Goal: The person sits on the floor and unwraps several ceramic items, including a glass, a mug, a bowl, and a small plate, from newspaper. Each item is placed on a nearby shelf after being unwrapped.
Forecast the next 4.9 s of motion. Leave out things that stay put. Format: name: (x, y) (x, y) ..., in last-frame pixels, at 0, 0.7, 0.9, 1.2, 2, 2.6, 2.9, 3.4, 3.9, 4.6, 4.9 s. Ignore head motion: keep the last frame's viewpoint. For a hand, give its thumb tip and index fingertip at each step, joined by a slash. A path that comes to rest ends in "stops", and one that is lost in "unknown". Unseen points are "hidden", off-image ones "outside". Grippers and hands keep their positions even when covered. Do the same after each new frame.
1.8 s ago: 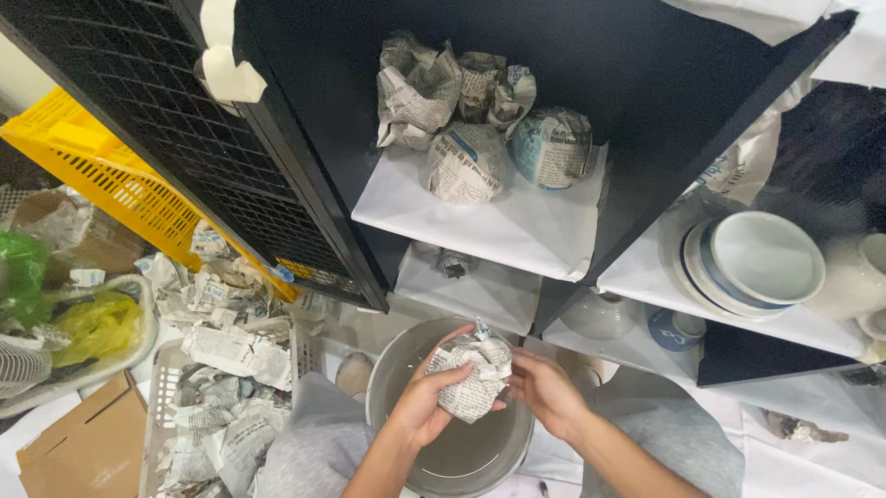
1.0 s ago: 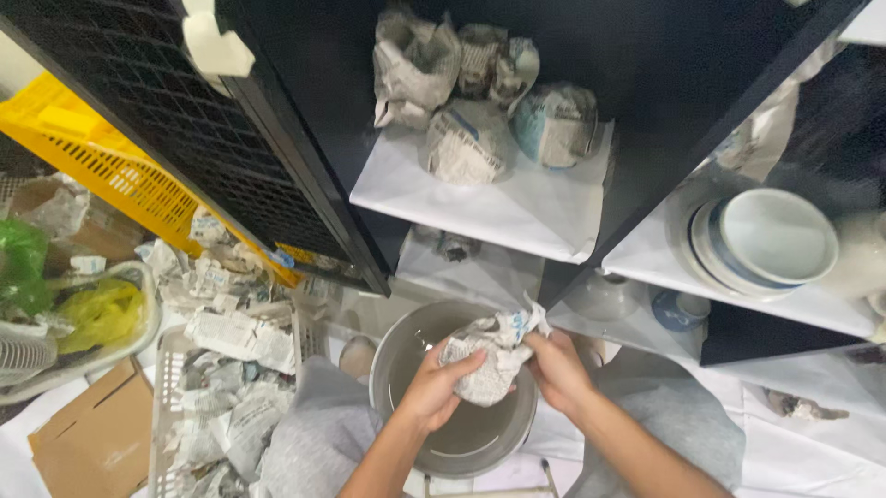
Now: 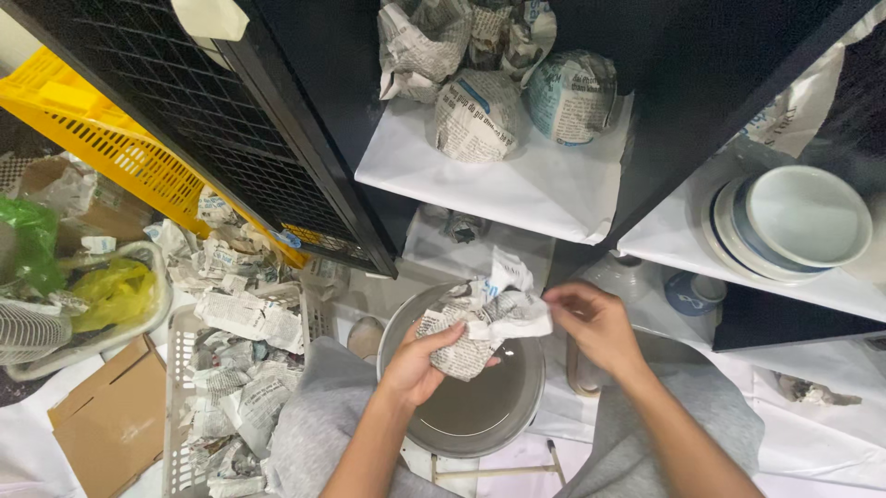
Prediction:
newspaper wrapping sheet: (478, 324) (478, 309) (465, 330) (465, 333) (474, 339) (476, 340) (472, 344) (469, 345) (473, 346) (491, 367) (494, 375)
left hand: (460, 326)/(470, 306) (452, 309)/(464, 293) (447, 312)/(484, 309) (446, 310)/(477, 304) (452, 315)/(466, 305) (489, 344)/(447, 292) (455, 321)/(455, 306) (433, 312)/(447, 306) (470, 357)/(476, 329) stops
right hand: (550, 308)/(549, 297) (502, 361)/(499, 345) (481, 421)/(471, 412) (474, 433)/(460, 419) (494, 349)/(492, 339) (499, 343)/(499, 342) (497, 345)/(502, 346) (508, 336)/(505, 353) (510, 338)/(504, 337) (533, 317)/(540, 283) (535, 317)/(537, 304)

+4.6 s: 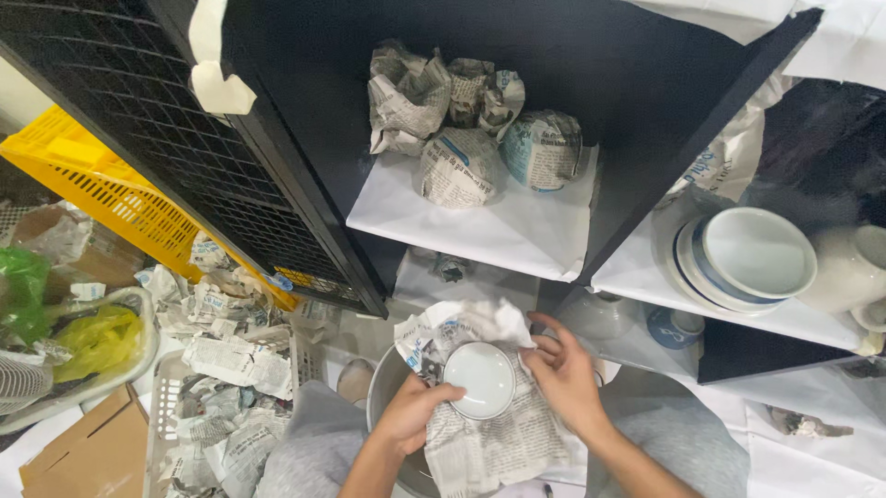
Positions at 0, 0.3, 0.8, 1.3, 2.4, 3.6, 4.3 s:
newspaper wrapping sheet: (485, 404) (488, 412) (474, 397) (489, 421) (515, 415) (492, 392) (463, 332)
small white ceramic dish with dark rim: (479, 380) (480, 384) (484, 381) (565, 372) (758, 241) (777, 259) (777, 259)
left hand: (460, 393)/(467, 366) (461, 395)/(469, 363) (457, 373)/(461, 357) (484, 405)/(486, 383) (499, 424)/(496, 404) (483, 396)/(482, 371) (454, 361)/(455, 340)
right hand: (525, 353)/(531, 319) (528, 353)/(530, 340) (506, 376)/(515, 371) (590, 371)/(592, 378) (795, 245)/(802, 260) (718, 304)/(742, 312) (519, 353)/(521, 338)

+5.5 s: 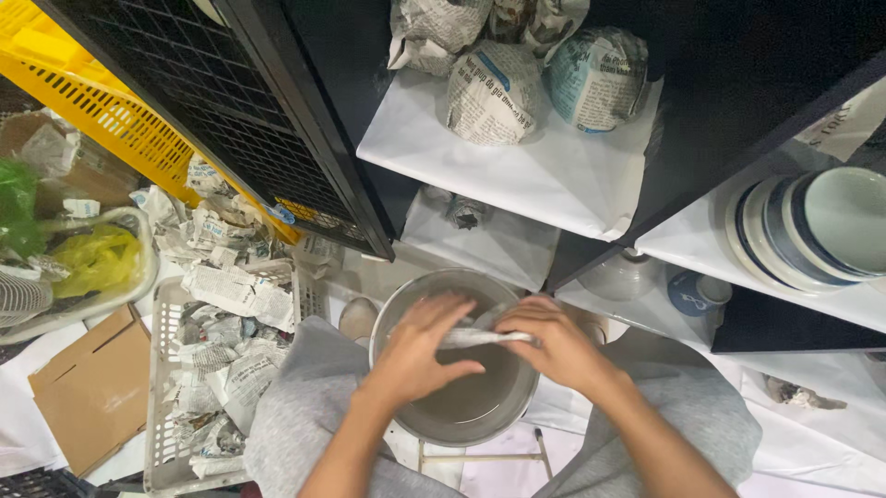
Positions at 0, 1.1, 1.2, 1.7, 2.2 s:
newspaper wrapping sheet: (478, 336) (479, 323) (476, 320) (482, 313) (486, 327)
left hand: (479, 368)/(471, 303) (472, 350)/(468, 288) (470, 349)/(466, 288) (460, 336)/(452, 278) (453, 327)/(447, 314)
right hand: (504, 345)/(497, 329) (494, 352)/(493, 292) (496, 351)/(493, 294) (501, 339)/(503, 280) (511, 313)/(507, 299)

